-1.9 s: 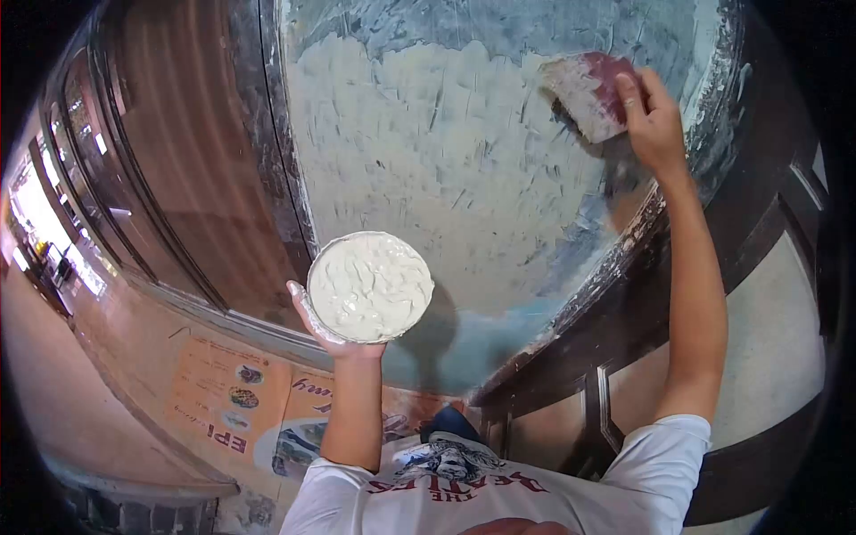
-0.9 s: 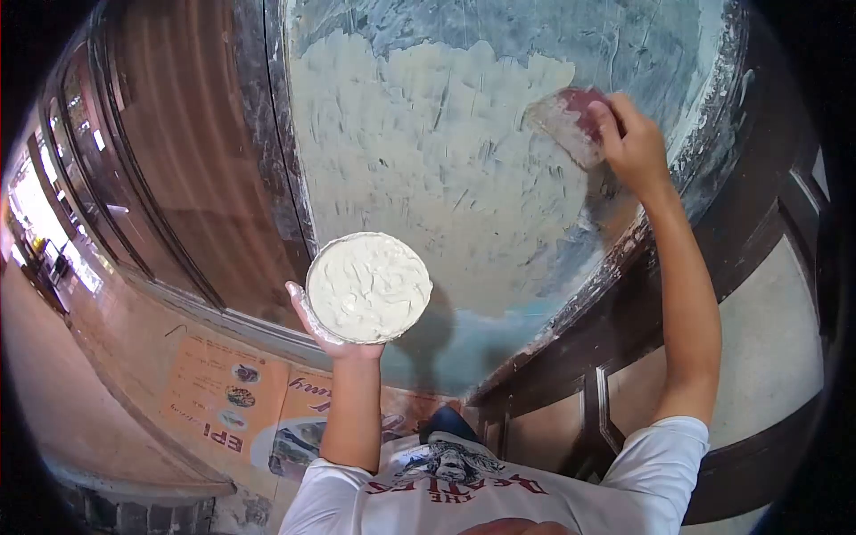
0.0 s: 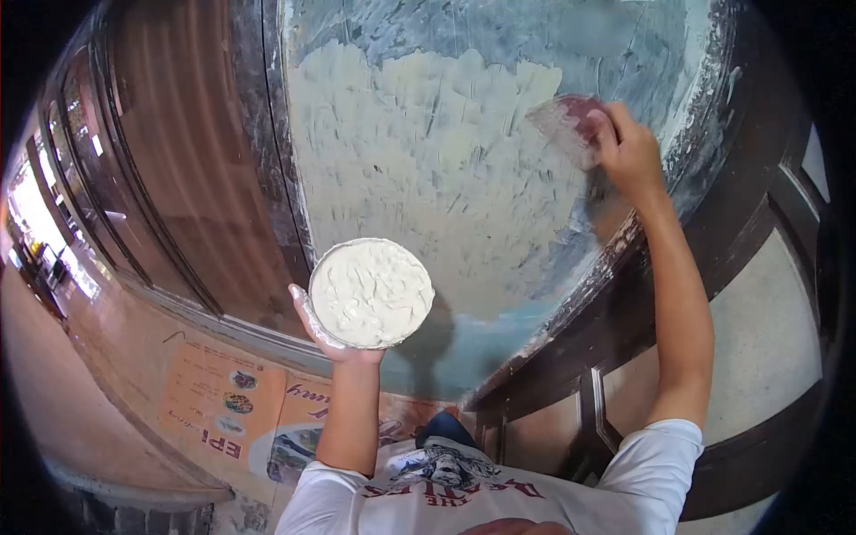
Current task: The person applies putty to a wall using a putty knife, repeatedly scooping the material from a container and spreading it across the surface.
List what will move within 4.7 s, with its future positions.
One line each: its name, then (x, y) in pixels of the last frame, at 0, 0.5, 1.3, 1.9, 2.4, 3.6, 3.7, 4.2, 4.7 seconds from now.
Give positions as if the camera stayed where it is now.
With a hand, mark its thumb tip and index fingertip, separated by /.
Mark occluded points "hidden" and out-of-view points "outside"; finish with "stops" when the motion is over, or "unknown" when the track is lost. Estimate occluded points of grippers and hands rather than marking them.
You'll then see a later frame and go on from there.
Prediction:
round container of white putty: (381, 291) (391, 292) (401, 291) (417, 284) (422, 281) (410, 284) (410, 284) (406, 288) (403, 287)
red putty knife: (571, 127) (501, 275) (513, 242) (610, 123) (598, 123) (598, 113) (602, 110) (593, 141) (585, 120)
right hand: (597, 117)/(603, 115) (496, 231)/(504, 242) (518, 205)/(527, 220) (639, 102)/(626, 104) (622, 108)/(620, 109) (621, 95)/(624, 90) (627, 92)/(626, 89) (609, 117)/(610, 111) (601, 106)/(605, 99)

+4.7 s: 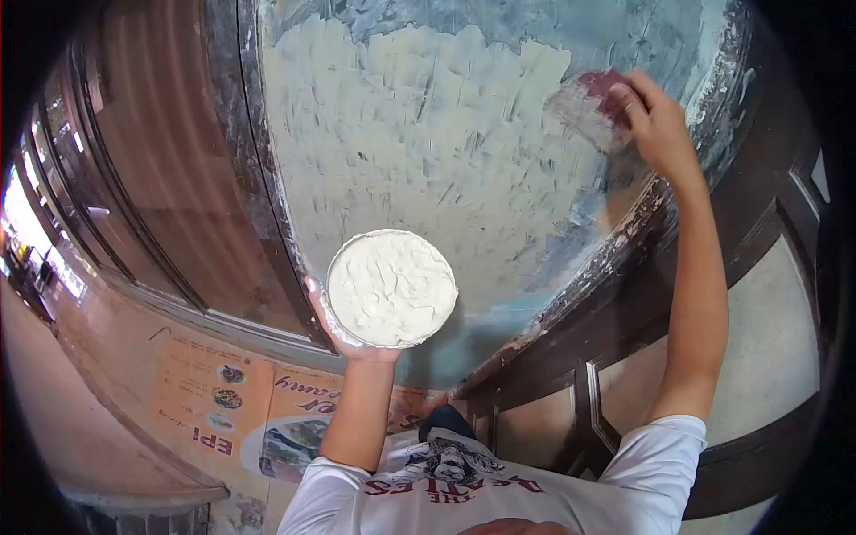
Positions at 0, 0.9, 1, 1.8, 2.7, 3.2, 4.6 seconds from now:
round container of white putty: (392, 288) (383, 290) (381, 290) (383, 293) (385, 298) (381, 301) (437, 320)
red putty knife: (594, 108) (607, 112) (621, 104) (613, 105) (614, 114) (621, 98) (538, 328)
left hand: (306, 286)/(360, 242) (299, 286)/(350, 244) (296, 288)/(350, 245) (298, 290)/(351, 248) (299, 294)/(353, 250) (296, 297)/(348, 254) (353, 318)/(412, 273)
right hand: (613, 94)/(616, 87) (630, 97)/(632, 92) (644, 91)/(641, 88) (642, 91)/(641, 89) (636, 104)/(637, 103) (648, 87)/(646, 88) (577, 300)/(564, 304)

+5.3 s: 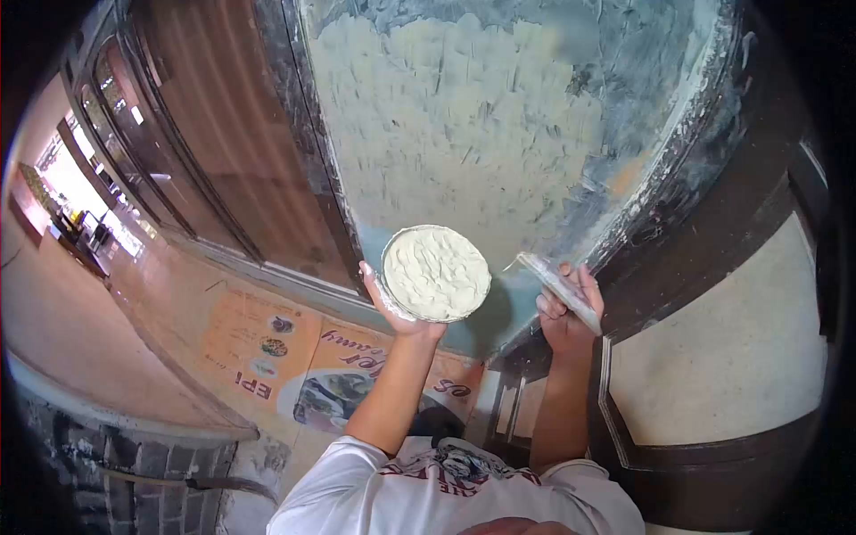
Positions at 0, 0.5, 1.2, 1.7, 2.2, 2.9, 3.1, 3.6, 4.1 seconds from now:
round container of white putty: (435, 273) (408, 246) (387, 193) (406, 191) (413, 185) (410, 186) (415, 181) (413, 176) (428, 174)
red putty knife: (559, 290) (585, 254) (607, 66) (613, 60) (596, 66) (602, 61) (595, 47) (503, 167) (525, 129)
left hand: (362, 268)/(413, 233) (334, 235)/(386, 205) (315, 188)/(365, 154) (335, 183)/(384, 153) (337, 176)/(388, 144) (335, 177)/(387, 145) (338, 170)/(391, 140) (343, 166)/(399, 133) (353, 165)/(408, 132)
right hand: (585, 264)/(568, 268) (583, 255)/(575, 251) (624, 44)/(625, 45) (627, 39)/(628, 39) (614, 40)/(615, 37) (618, 39)/(621, 36) (617, 20)/(610, 18) (489, 134)/(506, 143) (529, 91)/(536, 108)

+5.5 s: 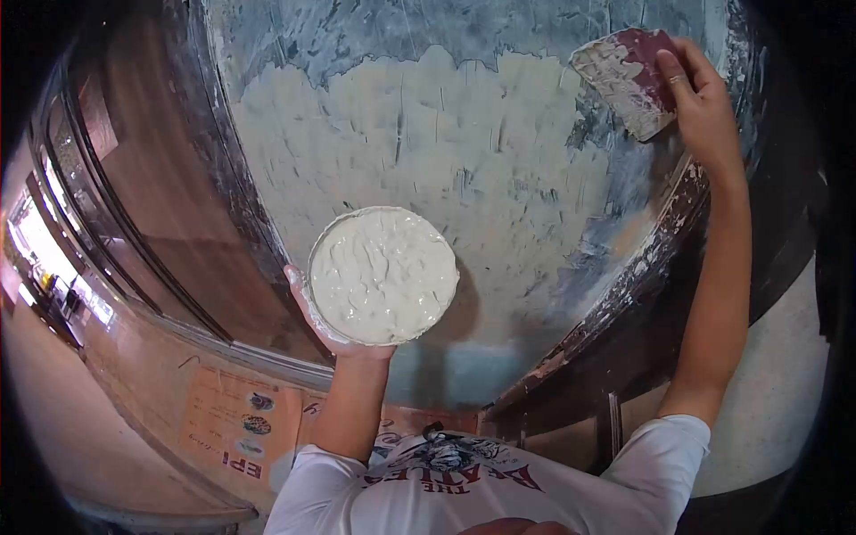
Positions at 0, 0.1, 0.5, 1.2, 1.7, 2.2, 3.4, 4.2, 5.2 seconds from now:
red putty knife: (629, 80) (635, 80) (631, 80) (623, 81) (631, 87) (632, 116) (618, 122) (611, 116) (605, 101)
right hand: (657, 58)/(647, 53) (668, 56)/(657, 51) (667, 50)/(656, 43) (653, 57)/(646, 53) (667, 59)/(655, 55) (660, 83)/(654, 80) (646, 90)/(641, 86) (647, 84)/(639, 80) (633, 74)/(632, 73)

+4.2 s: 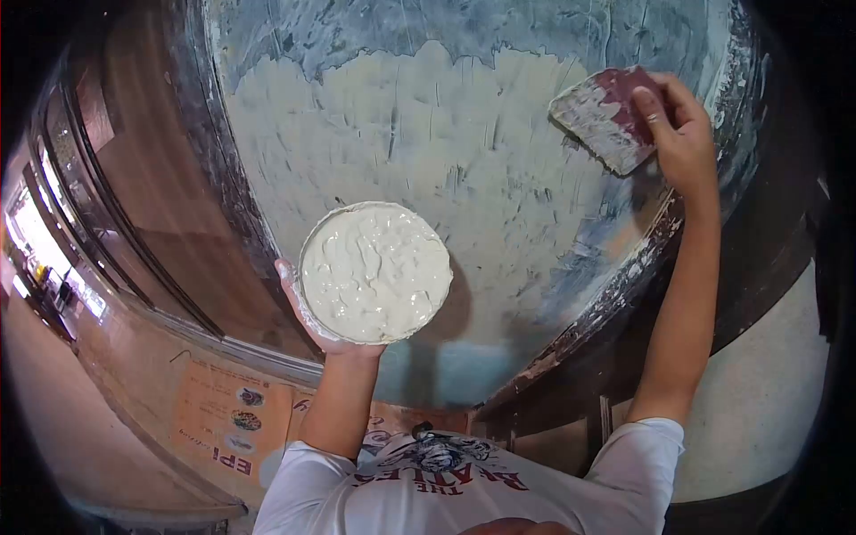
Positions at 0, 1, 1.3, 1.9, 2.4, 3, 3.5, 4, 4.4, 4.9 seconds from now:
round container of white putty: (374, 273) (373, 269) (368, 274) (365, 279) (391, 282) (384, 281) stops
red putty knife: (609, 116) (603, 101) (620, 116) (623, 143) (496, 279) (516, 233) (634, 137) (622, 145) (621, 143) (639, 139)
left hand: (280, 269)/(339, 218) (277, 267)/(335, 216) (274, 273)/(329, 223) (272, 280)/(328, 228) (302, 269)/(369, 220) (290, 274)/(351, 227) unknown
right hand: (646, 85)/(638, 81) (632, 74)/(631, 74) (652, 90)/(644, 88) (655, 114)/(649, 111) (497, 227)/(496, 232) (527, 179)/(526, 201) (666, 109)/(657, 111) (653, 120)/(646, 119) (653, 120)/(647, 120) (671, 120)/(664, 118)

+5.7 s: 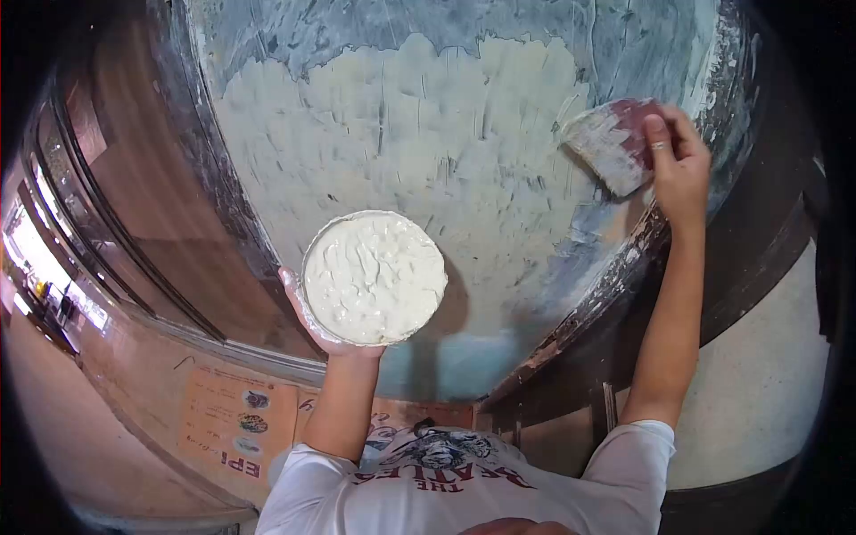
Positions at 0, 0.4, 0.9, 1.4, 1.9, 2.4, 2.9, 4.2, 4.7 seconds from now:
round container of white putty: (374, 278) (376, 284) (375, 287) (379, 289) (375, 288) (371, 287) (366, 291) (366, 313) (334, 326)
red putty knife: (618, 143) (605, 149) (617, 132) (631, 119) (629, 122) (623, 138) (602, 145) (636, 143) (492, 266)
right hand: (650, 116)/(646, 113) (639, 116)/(638, 116) (640, 111)/(641, 112) (668, 104)/(661, 104) (668, 107)/(661, 105) (661, 115)/(653, 113) (644, 116)/(640, 114) (677, 128)/(665, 130) (504, 218)/(506, 234)

